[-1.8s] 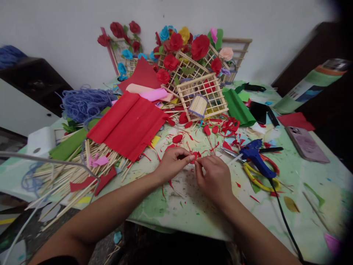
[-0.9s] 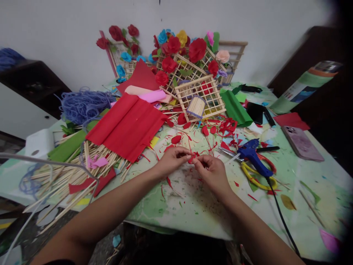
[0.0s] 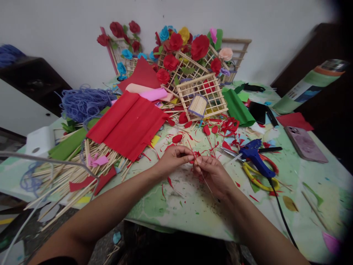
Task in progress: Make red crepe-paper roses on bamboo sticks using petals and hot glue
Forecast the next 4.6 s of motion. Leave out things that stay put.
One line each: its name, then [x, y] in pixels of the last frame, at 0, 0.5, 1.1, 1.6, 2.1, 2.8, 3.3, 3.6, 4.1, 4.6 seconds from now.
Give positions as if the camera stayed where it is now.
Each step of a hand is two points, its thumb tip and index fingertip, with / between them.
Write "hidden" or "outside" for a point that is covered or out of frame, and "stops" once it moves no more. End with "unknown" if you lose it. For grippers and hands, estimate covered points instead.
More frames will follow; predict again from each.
left hand: [197, 158]/[194, 158] [192, 153]/[190, 154] [186, 153]/[189, 155] [194, 153]/[185, 157] [193, 153]/[185, 158] [192, 151]/[183, 157] [193, 151]/[185, 159] [194, 152]/[183, 160] [195, 153]/[190, 159] [194, 152]/[182, 161]
right hand: [196, 159]/[197, 166] [190, 167]/[190, 175] [195, 159]/[194, 165] [191, 162]/[190, 168] stops

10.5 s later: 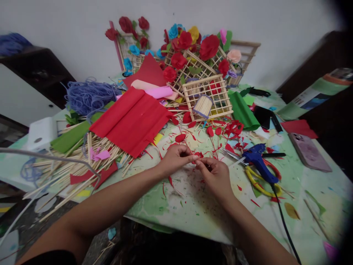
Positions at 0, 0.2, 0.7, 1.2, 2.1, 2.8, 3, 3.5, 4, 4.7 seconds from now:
left hand: [199, 157]/[191, 160] [198, 157]/[190, 160] [198, 153]/[193, 159] [200, 156]/[195, 161] [196, 153]/[184, 163] [193, 155]/[186, 161] [192, 153]/[182, 162] [195, 149]/[184, 164] [199, 157]/[193, 160] [198, 157]/[192, 161]

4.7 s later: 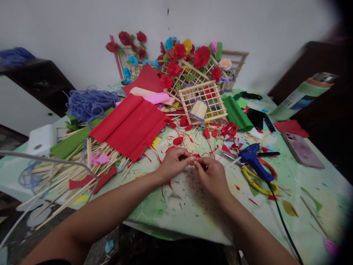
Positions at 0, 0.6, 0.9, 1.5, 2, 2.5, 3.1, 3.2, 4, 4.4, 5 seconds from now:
blue hot glue gun: [253, 158] [253, 158] [253, 158] [252, 156] [252, 156] [251, 156] [258, 153] [258, 153] [230, 175] [219, 175] [219, 176]
left hand: [195, 157]/[190, 162] [193, 152]/[188, 157] [193, 151]/[187, 157] [191, 147]/[186, 154] [190, 148]/[185, 154] [194, 152]/[188, 157] stops
right hand: [195, 161]/[193, 165] [210, 152]/[208, 158] [220, 147]/[217, 152] [248, 165]/[260, 160] [252, 165]/[259, 166] [249, 163]/[254, 157] [253, 161]/[260, 156] [253, 161]/[260, 156] [233, 188]/[223, 189] [220, 189]/[214, 186] [220, 193]/[216, 187]

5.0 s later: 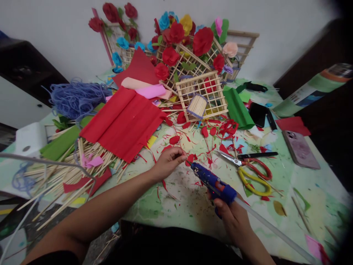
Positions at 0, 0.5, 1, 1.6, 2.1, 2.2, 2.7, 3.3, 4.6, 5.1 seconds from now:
blue hot glue gun: [214, 183] [213, 184] [219, 185] [252, 170] [251, 164] stops
left hand: [189, 157]/[184, 160] [188, 156]/[184, 160] [189, 156]/[183, 160] [189, 157]/[184, 160] [189, 160]/[185, 164] [189, 161]/[185, 164] [190, 160]/[185, 163] [188, 161]/[181, 165] [190, 160]/[175, 172] [194, 167]/[187, 168]
right hand: [214, 199]/[210, 191] [214, 195]/[210, 199] [219, 195]/[217, 203] [238, 181]/[243, 176] [224, 165]/[224, 155] [203, 167]/[199, 167] [200, 167]/[197, 174] [198, 172]/[192, 172] [189, 175]/[190, 170] [192, 169]/[191, 174]

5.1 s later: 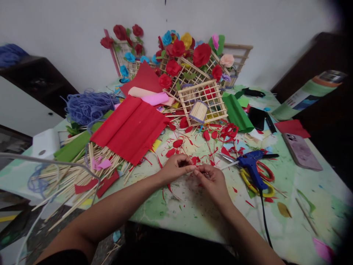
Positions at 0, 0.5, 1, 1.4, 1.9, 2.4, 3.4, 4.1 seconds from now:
left hand: [197, 168]/[191, 169] [196, 168]/[192, 171] [192, 171]/[191, 174] [182, 149]/[180, 153] [190, 159]/[184, 160] [195, 166]/[190, 167] [191, 158]/[184, 163] [185, 149]/[184, 155]
right hand: [195, 170]/[194, 175] [195, 170]/[193, 174] [197, 173]/[196, 180] [204, 172]/[201, 173] [216, 164]/[218, 169] [198, 169]/[195, 173] [193, 180]/[194, 187] [190, 186]/[193, 192]

